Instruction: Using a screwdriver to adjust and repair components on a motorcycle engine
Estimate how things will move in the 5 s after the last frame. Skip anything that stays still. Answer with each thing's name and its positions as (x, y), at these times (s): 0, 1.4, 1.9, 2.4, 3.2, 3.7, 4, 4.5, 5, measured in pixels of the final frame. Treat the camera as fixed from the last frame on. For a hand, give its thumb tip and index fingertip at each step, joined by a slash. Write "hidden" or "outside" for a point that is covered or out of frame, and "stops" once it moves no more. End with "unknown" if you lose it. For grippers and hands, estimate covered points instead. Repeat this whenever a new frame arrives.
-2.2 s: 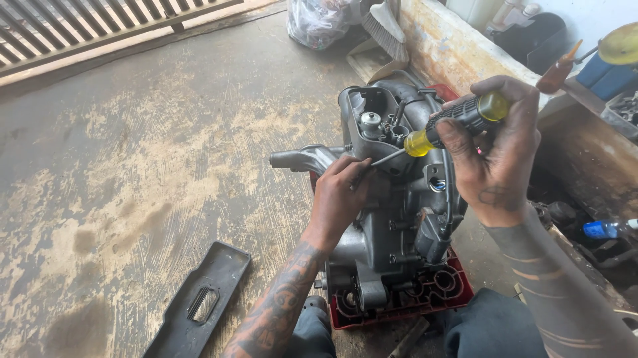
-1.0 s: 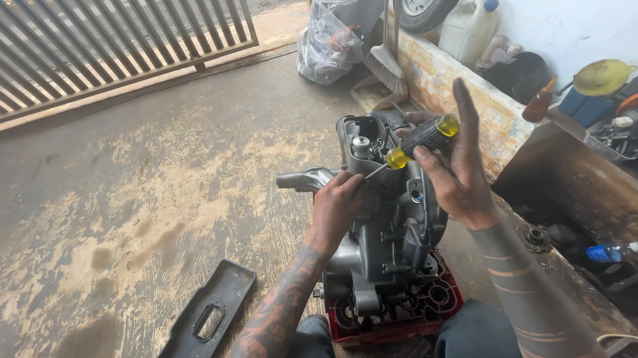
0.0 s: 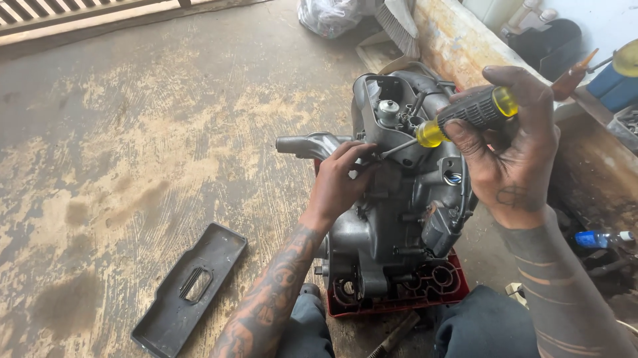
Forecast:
yellow and black screwdriver: (443, 129) (461, 130) (463, 120) (485, 135) (433, 179) (418, 181) (411, 181) (424, 174) (455, 167)
left hand: (379, 167)/(377, 147) (371, 185)/(359, 141) (368, 184)/(355, 142) (356, 223)/(341, 170) (340, 232)/(343, 186) (337, 237)/(340, 178) (336, 235)/(339, 174) (341, 233)/(340, 163) (349, 242)/(352, 180)
right hand: (449, 122)/(490, 77) (485, 123)/(510, 88) (485, 103)/(506, 78) (502, 123)/(528, 96) (447, 192)/(476, 155) (424, 191)/(451, 157) (421, 186)/(446, 152) (436, 171)/(479, 142) (461, 170)/(519, 142)

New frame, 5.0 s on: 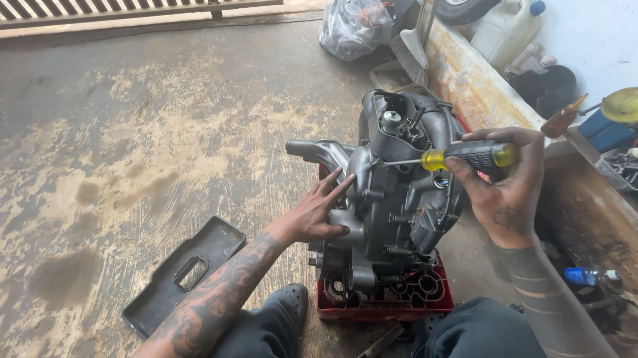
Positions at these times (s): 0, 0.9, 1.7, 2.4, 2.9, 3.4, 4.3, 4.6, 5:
yellow and black screwdriver: (445, 159) (459, 167) (435, 167) (436, 162) (421, 169) (418, 174) (435, 161) (460, 159) (472, 152)
left hand: (347, 232)/(355, 176) (350, 225)/(362, 174) (351, 225)/(367, 183) (351, 228)/(363, 180) (356, 229)/(347, 179) stops
right hand: (449, 162)/(497, 141) (459, 167)/(507, 143) (429, 173)/(460, 144) (423, 172)/(446, 142) (408, 180)/(433, 148) (408, 184)/(431, 149) (420, 170)/(451, 141) (447, 166)/(492, 140) (460, 160)/(513, 137)

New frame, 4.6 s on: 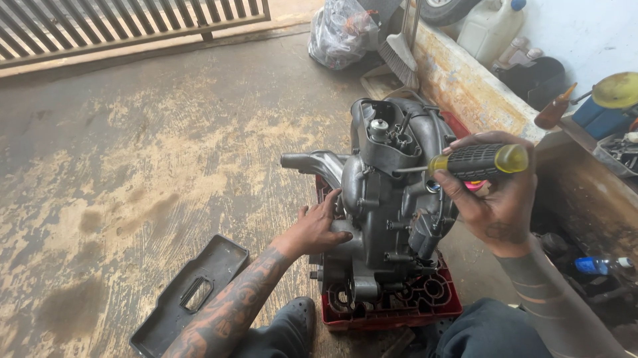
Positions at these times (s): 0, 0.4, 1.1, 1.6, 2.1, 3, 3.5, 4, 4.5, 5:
yellow and black screwdriver: (450, 165) (461, 158) (461, 155) (467, 151) (485, 147) (501, 74) (452, 48) (422, 69) (423, 69) (423, 77)
left hand: (351, 236)/(341, 189) (351, 236)/(342, 190) (350, 235)/(343, 191) (351, 235)/(343, 190) (351, 235)/(343, 190) (350, 235)/(344, 182) (354, 122)/(364, 89) (396, 106)/(400, 93) (401, 122)/(405, 111) (402, 124)/(403, 118)
right hand: (437, 173)/(480, 144) (449, 166)/(500, 140) (452, 153)/(488, 136) (457, 150)/(492, 135) (490, 146)/(526, 118) (511, 66)/(563, 14) (460, 23)/outside (417, 62)/(442, 14) (418, 64)/(442, 7) (418, 82)/(435, 13)

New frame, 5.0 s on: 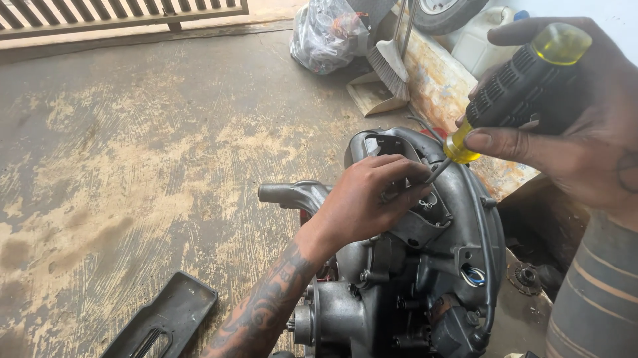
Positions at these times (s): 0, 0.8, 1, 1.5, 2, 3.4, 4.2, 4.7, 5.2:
yellow and black screwdriver: (473, 135) (469, 120) (481, 124) (479, 120) (475, 119) (477, 126) (501, 127) stops
left hand: (429, 190)/(429, 179) (432, 192)/(429, 178) (431, 192)/(433, 177) (432, 194)/(431, 179) (431, 194)/(427, 180) (450, 184)/(444, 163) (449, 163)/(452, 181) (445, 161)/(459, 170) (449, 164)/(459, 175)
right hand: (467, 143)/(500, 40) (495, 72)/(512, 20) (480, 69)/(539, 28) (489, 63)/(512, 9) (525, 53)/(512, 0) (492, 58)/(502, 9) (544, 81)/(534, 7) (537, 70)/(529, 3) (507, 74)/(530, 15)

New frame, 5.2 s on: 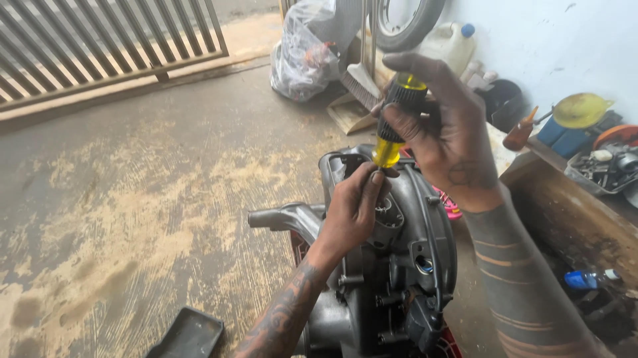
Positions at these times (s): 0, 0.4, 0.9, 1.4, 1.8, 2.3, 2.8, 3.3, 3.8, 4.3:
yellow and black screwdriver: (390, 143) (387, 145) (381, 149) (378, 151) (381, 149) (378, 151) (376, 152) (472, 116) (429, 127) (410, 134)
left hand: (379, 175)/(393, 182) (377, 175)/(390, 186) (378, 177)/(391, 187) (376, 178)/(390, 188) (375, 176)/(389, 190) (373, 177)/(386, 191) (369, 177)/(386, 177) (328, 175)/(335, 168) (343, 196)/(347, 181) (347, 199)/(350, 186)
right hand: (384, 107)/(388, 66) (378, 106)/(383, 66) (406, 109)/(385, 62) (398, 114)/(389, 71) (388, 107)/(383, 73) (379, 106)/(375, 76) (378, 111)/(373, 61) (530, 46)/(487, 64) (443, 60)/(452, 59) (423, 73)/(429, 53)

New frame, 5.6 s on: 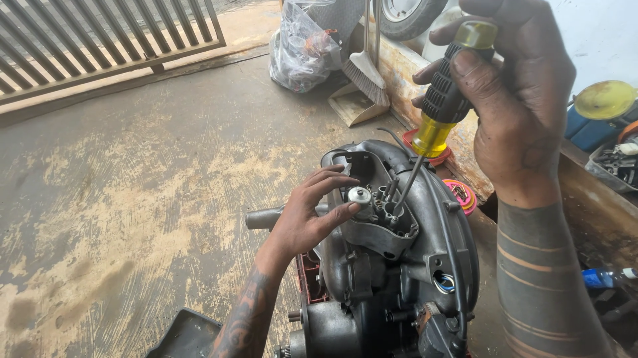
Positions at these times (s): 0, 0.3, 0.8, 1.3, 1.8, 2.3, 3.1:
left hand: (358, 207)/(361, 185) (358, 207)/(359, 185) (358, 207)/(360, 185) (360, 207)/(362, 185) (413, 206)/(407, 190) (413, 201)/(406, 196) (413, 201)/(406, 195)
right hand: (460, 55)/(463, 10) (459, 52)/(461, 13) (466, 47)/(470, 21) (466, 66)/(470, 28) (491, 41)/(448, 53) (464, 30)/(441, 61) (462, 29)/(448, 62)

